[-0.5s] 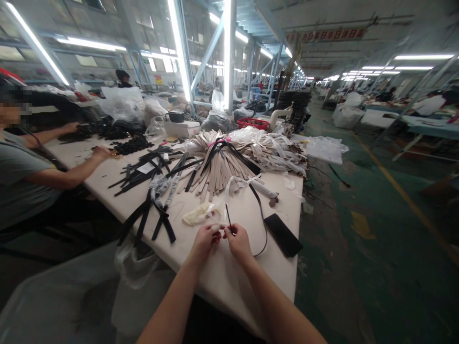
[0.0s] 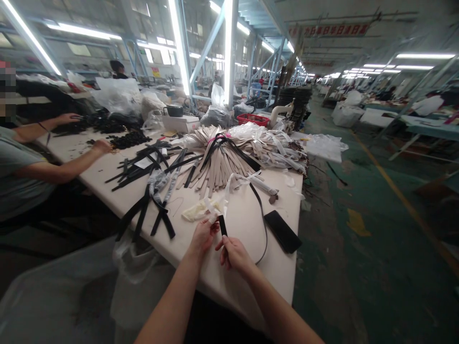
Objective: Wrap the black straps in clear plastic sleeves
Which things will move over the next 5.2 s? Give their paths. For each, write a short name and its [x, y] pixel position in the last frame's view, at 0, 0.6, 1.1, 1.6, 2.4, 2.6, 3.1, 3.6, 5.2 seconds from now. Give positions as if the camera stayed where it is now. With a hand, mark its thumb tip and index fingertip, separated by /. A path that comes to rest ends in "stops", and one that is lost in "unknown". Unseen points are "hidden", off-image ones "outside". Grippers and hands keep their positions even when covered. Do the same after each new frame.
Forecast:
black strap: [265, 247] [264, 249] [265, 250] [265, 254] [267, 255] [261, 260] [252, 261] [241, 267] [231, 268]
clear plastic sleeve: [215, 210] [213, 211] [213, 211] [212, 211] [216, 231] [212, 224] [201, 216] [202, 226] [200, 221]
left hand: [217, 215]/[218, 218] [216, 217]/[217, 221] [217, 217]/[217, 221] [215, 216]/[216, 218] [221, 234]/[222, 240] [213, 225]/[219, 228] [213, 228]/[219, 233] [212, 240]/[219, 245] [214, 235]/[220, 237]
right hand: [223, 235]/[217, 250] [222, 234]/[218, 250] [222, 235]/[217, 250] [224, 234]/[220, 250] [221, 234]/[221, 252] [216, 243]/[216, 256] [217, 250]/[214, 262] [214, 255]/[211, 268] [218, 253]/[215, 264]

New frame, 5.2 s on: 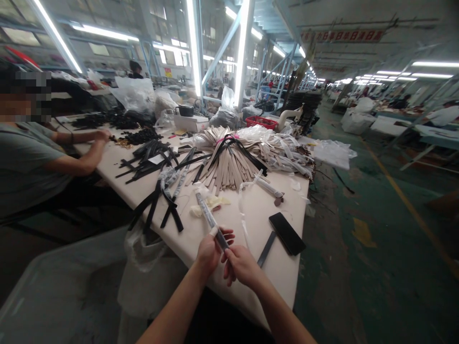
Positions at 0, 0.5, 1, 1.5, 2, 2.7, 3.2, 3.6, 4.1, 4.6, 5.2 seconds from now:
black strap: [237, 263] [231, 254] [228, 258] [227, 262] [229, 265] [225, 250] [213, 272] [220, 251] [220, 230] [167, 183] [168, 181]
clear plastic sleeve: [209, 217] [208, 215] [211, 217] [211, 220] [211, 224] [246, 306] [214, 276] [224, 280] [215, 268] [166, 179] [167, 180]
right hand: [224, 248]/[221, 259] [226, 251]/[226, 263] [228, 256]/[225, 267] [226, 259]/[225, 274] [234, 238]/[231, 253] [215, 239]/[212, 242] [208, 195]/[209, 199] [224, 175]/[223, 179] [251, 161]/[250, 160] [241, 229]/[241, 231] [245, 223]/[242, 231]

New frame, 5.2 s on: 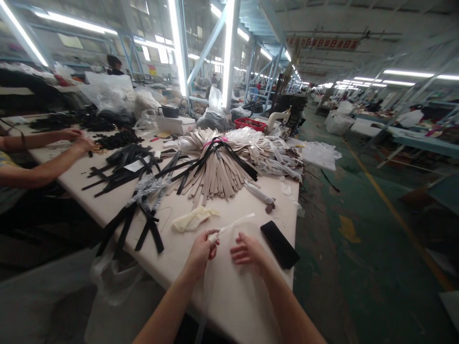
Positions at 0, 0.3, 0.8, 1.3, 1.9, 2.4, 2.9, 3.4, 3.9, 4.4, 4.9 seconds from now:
clear plastic sleeve: [226, 228] [218, 259] [209, 227] [213, 239] [212, 232] [215, 241] [208, 238] [211, 253] [218, 228] [227, 229] [228, 241]
black strap: hidden hidden hidden [225, 151] [208, 144] [234, 158] [255, 327] outside outside [268, 327] [265, 336]
black strap: hidden hidden hidden hidden [195, 159] [211, 173] [214, 186] stops
black strap: hidden hidden hidden hidden [192, 161] [225, 174] [237, 180] stops
left hand: [220, 237]/[220, 232] [213, 266]/[216, 261] [213, 220]/[215, 220] [207, 218]/[210, 219] [210, 222]/[210, 219] [209, 222]/[210, 219] [215, 235]/[214, 231] [214, 260]/[214, 250] [219, 204]/[221, 198] [207, 201]/[203, 214] [227, 255]/[227, 255]
right hand: [235, 240]/[233, 248] [226, 215]/[225, 220] [211, 227]/[210, 237] [216, 193]/[217, 197] [218, 154]/[218, 154] [244, 92]/[245, 95] [229, 243]/[228, 249] [224, 252]/[227, 252] [225, 259]/[229, 260] [227, 264]/[229, 262] [228, 262]/[229, 264]

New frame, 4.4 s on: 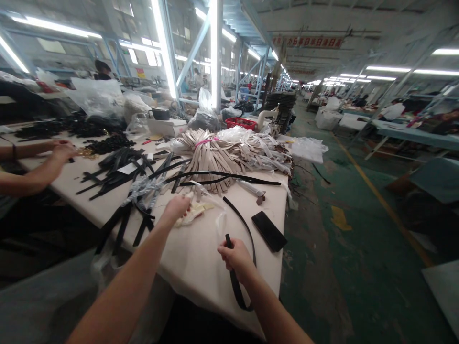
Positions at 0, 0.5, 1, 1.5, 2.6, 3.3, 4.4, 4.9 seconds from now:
clear plastic sleeve: [219, 220] [219, 230] [217, 228] [220, 226] [193, 240] [195, 236] [194, 230] [176, 221]
black strap: [251, 291] [248, 297] [251, 301] [254, 300] [237, 276] [242, 278] [227, 275] [220, 262]
left hand: [198, 195]/[196, 207] [219, 242]/[219, 243] [217, 238]/[216, 245] [220, 239]/[217, 249] [200, 246]/[209, 249] [210, 252]/[217, 256] [214, 231]/[226, 242] [215, 235]/[226, 242]
right hand: [218, 249]/[221, 248] [219, 247]/[221, 249] [223, 247]/[221, 251] [217, 247]/[215, 258] [209, 274]/[208, 286] [214, 268]/[213, 285] [219, 261]/[215, 271] [216, 258]/[215, 276]

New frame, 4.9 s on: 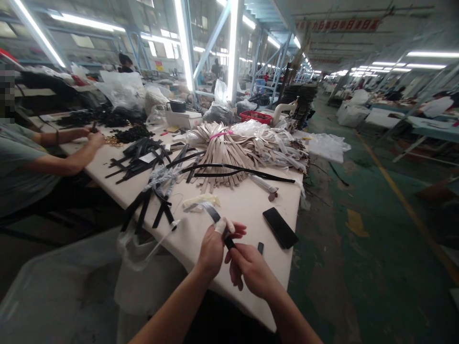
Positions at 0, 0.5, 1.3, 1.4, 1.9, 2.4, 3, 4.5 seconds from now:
clear plastic sleeve: [192, 208] [190, 222] [202, 218] [198, 222] [197, 216] [200, 220] [236, 258] [215, 262]
black strap: [235, 250] [233, 245] [233, 252] [231, 248] [228, 240] [227, 229] [236, 258] [214, 258]
left hand: [229, 225]/[238, 233] [237, 237]/[246, 244] [233, 237]/[236, 238] [224, 230]/[227, 228] [229, 223]/[229, 228] [239, 236]/[243, 241] [221, 206]/[223, 212] [221, 193]/[224, 199]
right hand: [229, 247]/[227, 263] [236, 252]/[236, 270] [235, 258]/[235, 271] [236, 263]/[235, 271] [237, 252]/[234, 264] [239, 251]/[240, 265] [252, 252]/[245, 249] [221, 182]/[221, 185]

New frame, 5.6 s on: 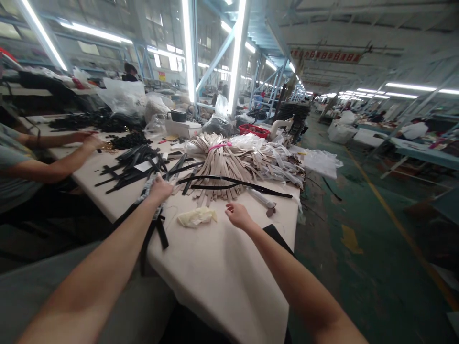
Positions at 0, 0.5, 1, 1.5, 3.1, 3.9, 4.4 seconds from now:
black strap: [154, 196] [150, 212] stops
black strap: [215, 187] [215, 195] [222, 246] [237, 256] [181, 301] [183, 292] [226, 264]
clear plastic sleeve: hidden hidden hidden hidden hidden [80, 240] [211, 229]
left hand: [176, 184]/[172, 180] [207, 206]/[207, 203] [228, 214]/[227, 218] [204, 222]/[205, 219] [135, 263]/[141, 254] [99, 244]/[104, 239] [213, 231]/[214, 234]
right hand: [226, 213]/[225, 209] [220, 198]/[219, 198] [225, 227]/[215, 234] [238, 221]/[234, 224] [159, 282]/[156, 286] [162, 272]/[160, 272] [216, 227]/[217, 228]

